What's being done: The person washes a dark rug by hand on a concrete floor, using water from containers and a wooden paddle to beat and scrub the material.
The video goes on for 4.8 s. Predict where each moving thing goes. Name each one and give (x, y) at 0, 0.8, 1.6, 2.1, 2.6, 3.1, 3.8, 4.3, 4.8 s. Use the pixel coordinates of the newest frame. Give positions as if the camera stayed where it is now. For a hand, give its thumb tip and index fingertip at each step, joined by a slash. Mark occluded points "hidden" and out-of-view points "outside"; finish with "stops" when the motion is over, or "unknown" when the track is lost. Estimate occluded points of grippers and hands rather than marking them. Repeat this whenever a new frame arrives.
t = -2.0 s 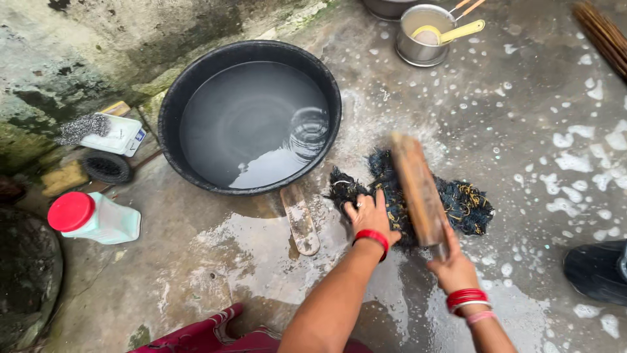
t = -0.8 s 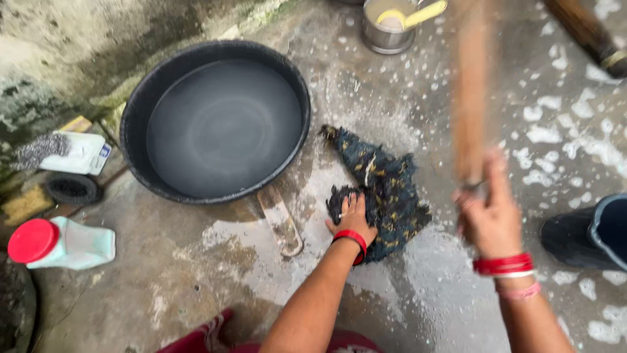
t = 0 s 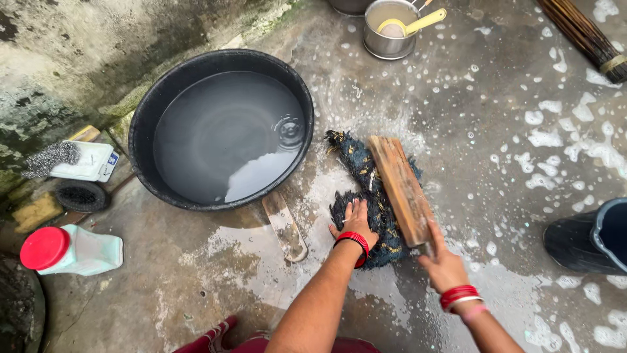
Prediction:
dark shaggy rug with yellow flecks: (374, 201) (382, 242) (368, 171) (366, 177) (366, 177) (370, 177) (409, 172) (395, 173) (388, 172)
wooden washing paddle: (403, 193) (485, 200) stops
left hand: (376, 233)/(363, 196) (371, 213)/(390, 191) (335, 190)/(346, 183) (314, 132)/(333, 139) (250, 124)/(263, 127) (359, 164)/(356, 147) (371, 156)/(364, 126) (375, 163)/(376, 155) (379, 138)/(352, 136)
right hand: (422, 257)/(438, 219) (405, 224)/(408, 208) (370, 226)/(369, 214) (356, 162)/(346, 170) (369, 155)/(360, 159) (388, 163)/(399, 140) (443, 163)/(454, 145) (428, 178)/(445, 169) (411, 196)/(405, 174)

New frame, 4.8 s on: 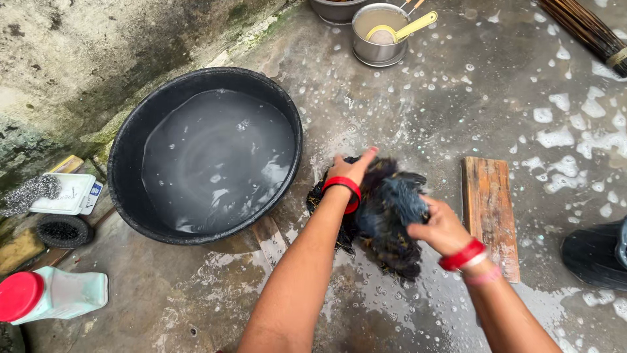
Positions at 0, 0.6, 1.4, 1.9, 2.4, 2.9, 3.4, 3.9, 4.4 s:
dark shaggy rug with yellow flecks: (380, 214) (476, 118) (370, 200) (351, 175) (379, 250) (361, 187) (379, 242) (360, 207) (364, 229)
dark grey plastic mug: (598, 255) (613, 246) (624, 239) (409, 247) (316, 163) (211, 192) (261, 171) (440, 264) (545, 241)
left hand: (371, 163)/(343, 161) (367, 95)/(366, 99) (415, 221)/(417, 226) (361, 202)/(367, 205) (369, 213)/(361, 200) (370, 241)/(362, 218) (372, 242)/(366, 218) (379, 230)/(367, 200) (353, 242)/(346, 240)
right hand: (409, 227)/(400, 203) (575, 128)/(574, 111) (599, 248)/(612, 247) (460, 199)/(445, 195) (361, 118)/(354, 121) (240, 180)/(243, 163) (276, 152)/(274, 138) (457, 221)/(457, 209) (497, 244)/(518, 222)

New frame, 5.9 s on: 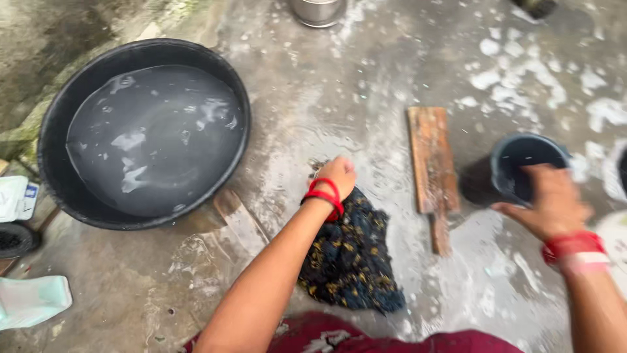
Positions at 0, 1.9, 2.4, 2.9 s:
dark shaggy rug with yellow flecks: (351, 250) (345, 235) stops
dark grey plastic mug: (514, 172) (264, 16) outside hidden
white floral bucket with pink handle: (613, 245) (364, 84) (370, 78) (408, 84)
left hand: (354, 173)/(352, 169) outside (353, 4)/outside unknown
right hand: (499, 204)/(524, 175) (374, 158)/(364, 148) (332, 138)/(306, 115) (446, 143)/(430, 148)

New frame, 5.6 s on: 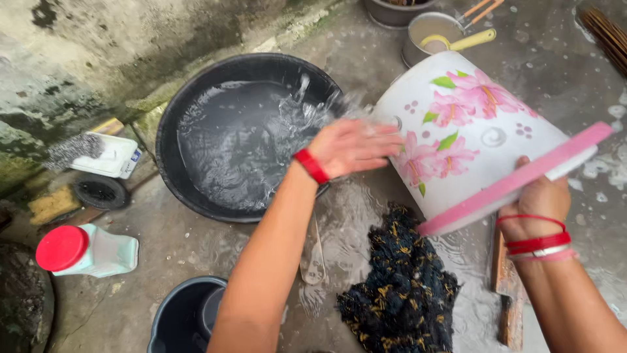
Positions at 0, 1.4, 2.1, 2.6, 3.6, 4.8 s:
white floral bucket with pink handle: (475, 142) (475, 211) (608, 327) outside outside outside
left hand: (355, 128)/(382, 133) (342, 174)/(356, 176) (374, 219)/(389, 228) (408, 241)/(403, 240) (605, 276)/(569, 253) outside
right hand: (527, 162)/(541, 148) (584, 295)/(560, 258) outside outside outside outside

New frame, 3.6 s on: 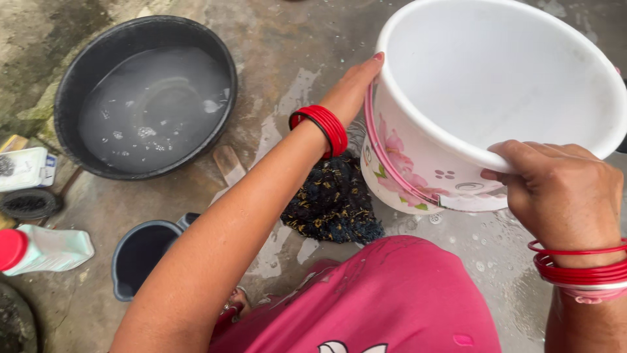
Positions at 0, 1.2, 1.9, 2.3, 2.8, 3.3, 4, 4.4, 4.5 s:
dark shaggy rug with yellow flecks: (331, 201) (331, 201) (329, 190) (301, 103) (314, 164) (324, 171) (328, 197) (321, 198) (327, 191)
white floral bucket with pink handle: (485, 106) outside hidden hidden hidden hidden hidden hidden hidden
left hand: (374, 58)/(376, 64) (577, 177)/(607, 147) (322, 192)/(293, 169) (253, 84)/(259, 64) (276, 135)/(246, 122) (298, 112)/(293, 102) (310, 128)/(308, 128) (316, 151)/(315, 153) (295, 117)/(297, 125)
right hand: (503, 166)/(497, 152) (600, 163)/outside (322, 166)/(333, 153) (321, 65)/(320, 59) (332, 124)/(342, 109) (303, 116)/(316, 107) (323, 153)/(322, 138) (318, 160)/(322, 151) (302, 122)/(314, 128)

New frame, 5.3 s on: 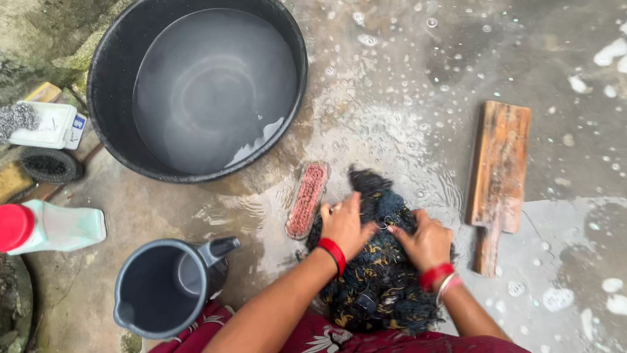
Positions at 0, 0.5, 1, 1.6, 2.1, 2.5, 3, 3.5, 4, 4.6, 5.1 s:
dark shaggy rug with yellow flecks: (380, 255) (480, 104) (394, 191) (377, 198) stops
dark grey plastic mug: (168, 285) (168, 285) (168, 285) (168, 285) (168, 285) (161, 273) (106, 164) (224, 88) (308, 157) (530, 179) (607, 231)
clear scrub brush with pink bristles: (307, 199) (307, 199) (307, 199) (307, 199) (307, 199) (307, 199) (307, 199) (307, 199) (264, 174) (275, 178) (275, 178)
left hand: (377, 222)/(355, 194) (377, 25)/(389, 23) (344, 218)/(350, 212) (184, 201)/(186, 197) (140, 270)/(146, 251) (202, 318)/(201, 271) (29, 183)/outside (281, 195)/(280, 174) (294, 183)/(295, 163) (390, 220)/(381, 185) (377, 220)/(370, 171)
right hand: (391, 229)/(414, 218) (624, 99)/(619, 77) (397, 256)/(402, 243) (306, 240)/(283, 211) (226, 248)/(199, 220) (225, 308)/(166, 255) (140, 125)/(146, 112) (245, 89)/(237, 68) (324, 105)/(327, 88) (605, 156)/(600, 148) (466, 242)/(513, 221)

